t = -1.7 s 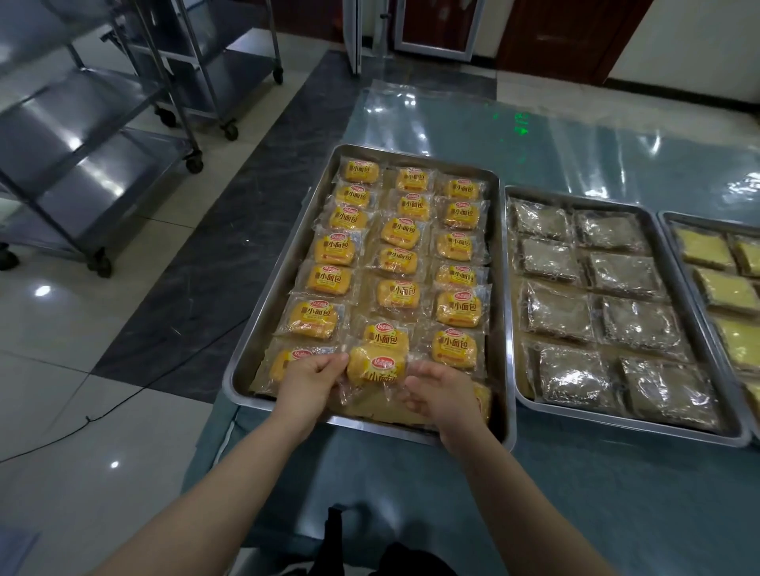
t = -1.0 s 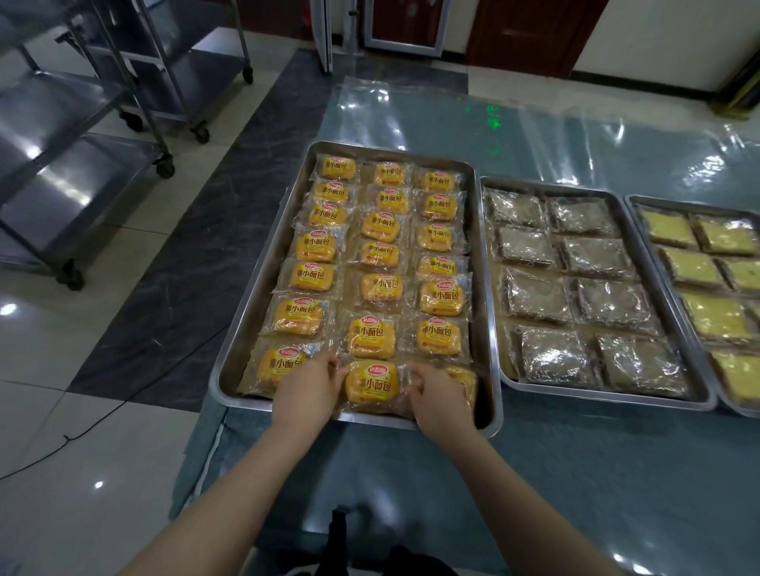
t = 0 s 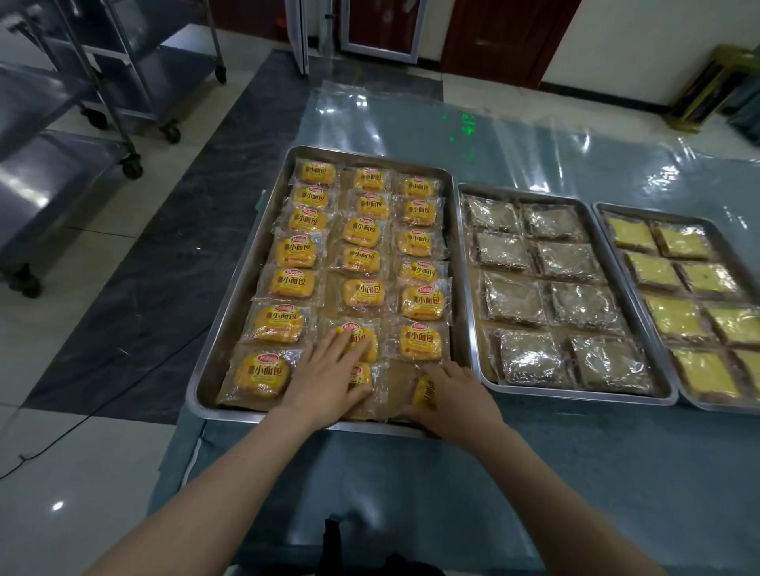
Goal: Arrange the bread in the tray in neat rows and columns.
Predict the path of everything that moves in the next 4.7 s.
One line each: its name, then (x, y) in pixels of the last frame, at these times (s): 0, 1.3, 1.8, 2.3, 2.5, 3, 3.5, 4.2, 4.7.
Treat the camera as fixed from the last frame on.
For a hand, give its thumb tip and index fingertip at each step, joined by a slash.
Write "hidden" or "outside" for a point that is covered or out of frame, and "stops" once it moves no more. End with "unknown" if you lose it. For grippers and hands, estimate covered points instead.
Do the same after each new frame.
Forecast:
wrapped yellow bread bun: (426, 392) (411, 386) (414, 388) (415, 394) stops
left hand: (372, 382)/(367, 330) (370, 388)/(366, 337) (367, 391)/(365, 337) (369, 396)/(368, 339) (370, 388)/(369, 336) (382, 360)/(390, 328) (378, 363)/(383, 325) (367, 354)/(360, 304) (298, 371)/(278, 315)
right hand: (400, 407)/(420, 365) (381, 398)/(389, 353) (413, 394)/(410, 349) (404, 400)/(402, 365) (402, 357)/(408, 323) (399, 355)/(403, 327) (400, 350)/(399, 318) (385, 350)/(386, 313) (350, 361)/(338, 335)

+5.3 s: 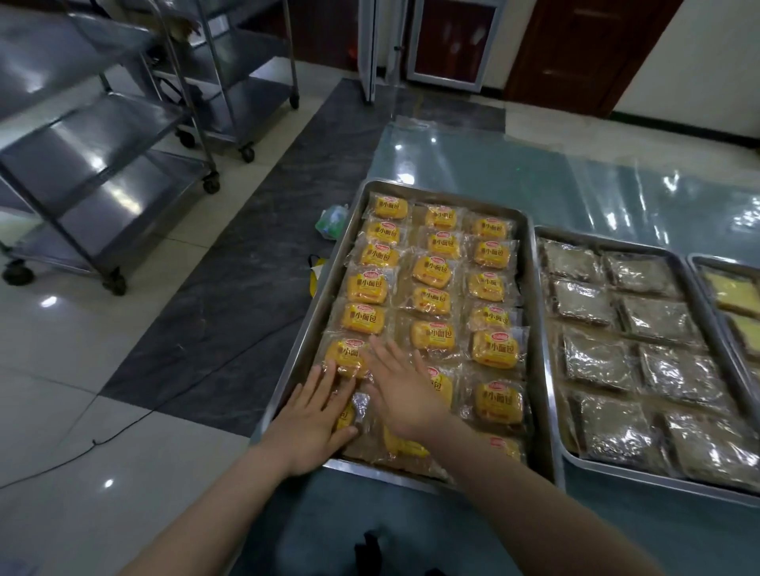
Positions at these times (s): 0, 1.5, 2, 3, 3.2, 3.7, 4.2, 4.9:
left hand: (354, 427)/(347, 371) (389, 361)/(387, 322) (387, 351)/(386, 314) (446, 341)/(452, 307) (446, 342)/(453, 307) (390, 302)/(387, 271) (390, 310)/(389, 278) (397, 273)/(398, 242)
right hand: (367, 379)/(362, 340) (387, 367)/(408, 321) (404, 352)/(420, 314) (465, 328)/(480, 303) (460, 331)/(481, 301) (463, 337)/(477, 303) (455, 326)/(467, 296) (470, 289)/(483, 270)

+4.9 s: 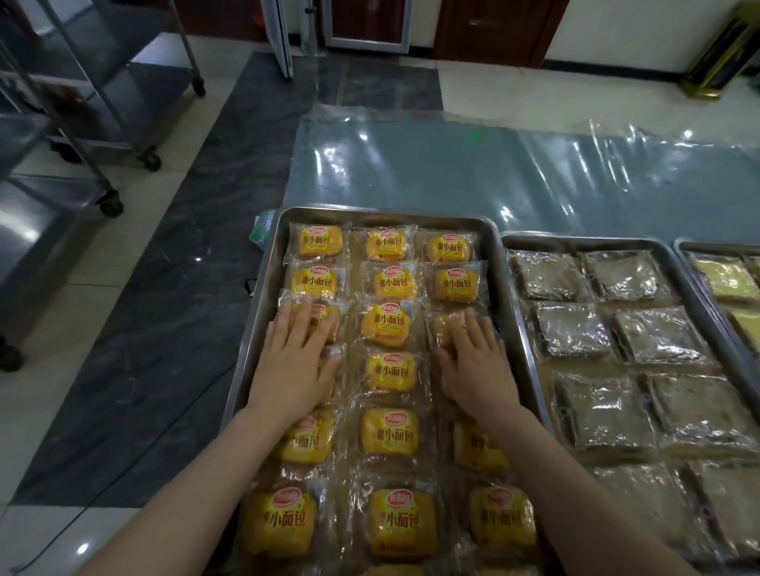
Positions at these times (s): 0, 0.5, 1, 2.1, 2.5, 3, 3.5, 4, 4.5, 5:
left hand: (338, 350)/(332, 304) (341, 332)/(327, 295) (347, 312)/(338, 278) (343, 329)/(334, 291) stops
right hand: (438, 347)/(449, 313) (421, 340)/(439, 302) (379, 356)/(381, 314) (356, 356)/(363, 307) (352, 354)/(354, 325) (354, 319)/(359, 289) (356, 303)/(364, 272) (355, 272)/(363, 233) (347, 274)/(356, 239) (422, 268)/(429, 240)

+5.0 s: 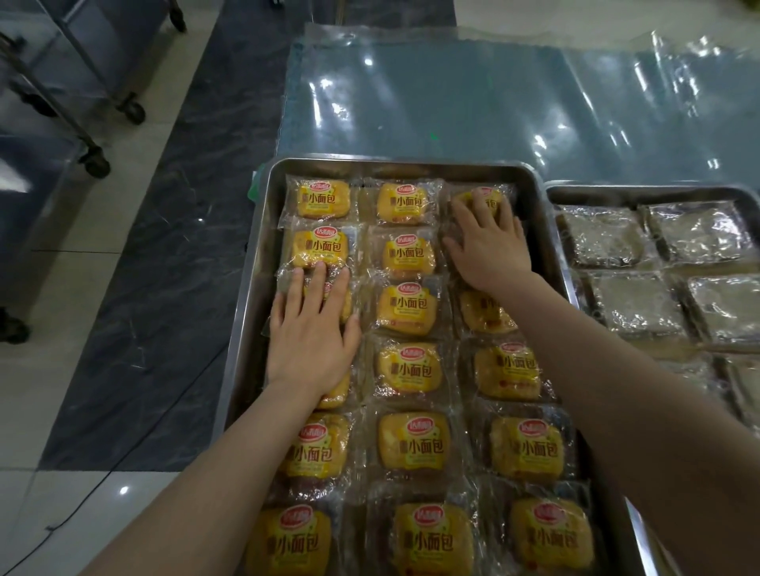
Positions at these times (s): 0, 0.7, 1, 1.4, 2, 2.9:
left hand: (353, 310)/(342, 265) (353, 310)/(340, 266) (353, 304)/(337, 257) (371, 381)/(347, 312) outside/(374, 493) outside
right hand: (447, 232)/(456, 196) (454, 270)/(468, 222) (460, 283)/(475, 236) (508, 423)/(526, 362) (506, 538)/(514, 462) outside/(530, 528)

